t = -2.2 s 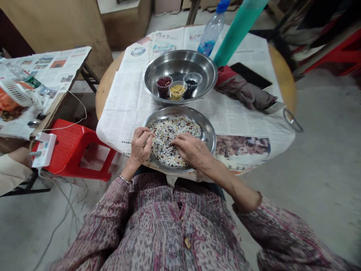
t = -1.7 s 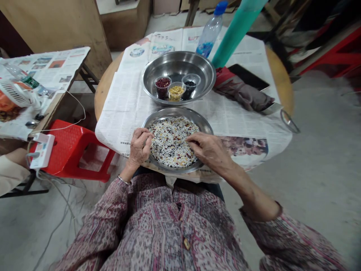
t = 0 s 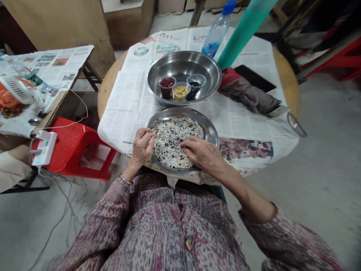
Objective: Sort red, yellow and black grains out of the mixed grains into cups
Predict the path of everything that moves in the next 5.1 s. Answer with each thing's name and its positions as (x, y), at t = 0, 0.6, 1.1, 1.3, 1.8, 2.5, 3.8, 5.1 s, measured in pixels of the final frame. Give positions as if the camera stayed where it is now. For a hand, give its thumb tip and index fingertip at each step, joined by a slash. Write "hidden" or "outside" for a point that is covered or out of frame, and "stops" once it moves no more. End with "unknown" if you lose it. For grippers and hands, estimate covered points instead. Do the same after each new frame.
left hand: (154, 136)/(157, 139) (153, 136)/(157, 139) (154, 136)/(157, 139) (153, 136)/(158, 139) (154, 136)/(157, 139) (154, 136)/(156, 138) (182, 158)/(183, 157) (179, 143)/(176, 140)
right hand: (184, 147)/(179, 148) (173, 151)/(170, 151) (170, 147)/(166, 148) (168, 150)/(164, 152) (167, 149)/(163, 152) (181, 144)/(174, 143) (199, 146)/(194, 145) (200, 145)/(194, 145)

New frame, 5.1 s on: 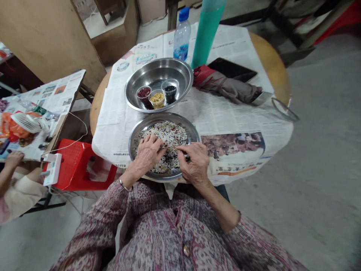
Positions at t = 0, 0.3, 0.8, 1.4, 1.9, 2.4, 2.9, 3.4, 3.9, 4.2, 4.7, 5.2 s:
left hand: (164, 149)/(162, 147) (157, 146)/(159, 143) (156, 144)/(156, 145) (161, 151)/(160, 152) (156, 146)/(154, 136) (150, 141)/(153, 140) (154, 150)/(159, 147) (155, 142)/(156, 144) (154, 146)/(156, 144) (155, 149)/(158, 145) (155, 148)/(156, 146) (153, 146)/(155, 144)

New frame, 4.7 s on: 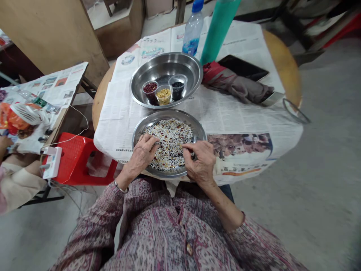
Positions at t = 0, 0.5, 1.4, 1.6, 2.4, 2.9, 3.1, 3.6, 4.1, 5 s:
left hand: (159, 145)/(161, 143) (157, 143)/(160, 140) (161, 158)/(166, 152) (166, 149)/(173, 144) (158, 146)/(163, 146) (169, 153)/(171, 154) (164, 148)/(162, 151) (152, 146)/(153, 147) (167, 157)/(173, 153) (179, 133)/(180, 130)

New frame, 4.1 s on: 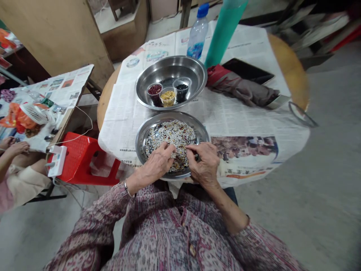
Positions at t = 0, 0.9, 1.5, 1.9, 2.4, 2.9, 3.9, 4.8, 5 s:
left hand: (171, 158)/(177, 154) (183, 134)/(184, 131) (167, 152)/(167, 150) (168, 158)/(166, 153) (168, 160)/(170, 157) (182, 139)/(176, 124) (173, 155)/(166, 155) (169, 127)/(169, 127) (166, 139)/(165, 142)
right hand: (189, 149)/(184, 149) (189, 149)/(184, 149) (189, 149)/(184, 150) (188, 149)/(184, 150) (188, 150)/(184, 150) (192, 149)/(188, 147) (196, 149)/(189, 148) stops

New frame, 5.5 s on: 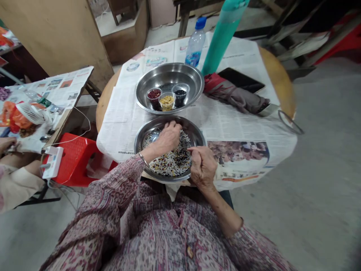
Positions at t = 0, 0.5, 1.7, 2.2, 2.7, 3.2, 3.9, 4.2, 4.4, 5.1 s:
left hand: (176, 133)/(180, 131) (181, 162)/(181, 163) (166, 171)/(161, 174) (161, 168)/(158, 173) stops
right hand: (195, 152)/(186, 152) (195, 153)/(187, 152) (161, 154)/(159, 153) (166, 171)/(162, 165) (171, 142)/(167, 138) (156, 165)/(152, 163) (169, 171)/(166, 159) (166, 160)/(162, 161) (170, 148)/(166, 147) (167, 150)/(159, 148)

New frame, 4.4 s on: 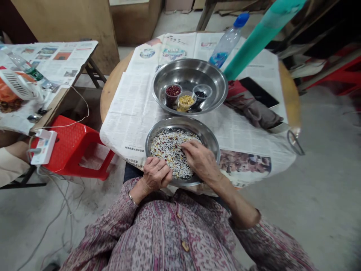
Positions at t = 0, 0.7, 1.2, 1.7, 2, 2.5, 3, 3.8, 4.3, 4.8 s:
left hand: (172, 169)/(167, 174) (171, 168)/(166, 174) (171, 169)/(167, 173) (171, 168)/(167, 173) (172, 168)/(167, 173) (171, 169)/(167, 174) (172, 168)/(171, 170) (151, 143)/(156, 140) stops
right hand: (183, 149)/(178, 147) (180, 151)/(171, 148) (168, 163)/(162, 158) (177, 157)/(172, 153) (176, 159)/(172, 157) (176, 162)/(172, 160) (184, 157)/(178, 152) (172, 156)/(168, 155) (161, 154)/(158, 154) (185, 149)/(181, 144)

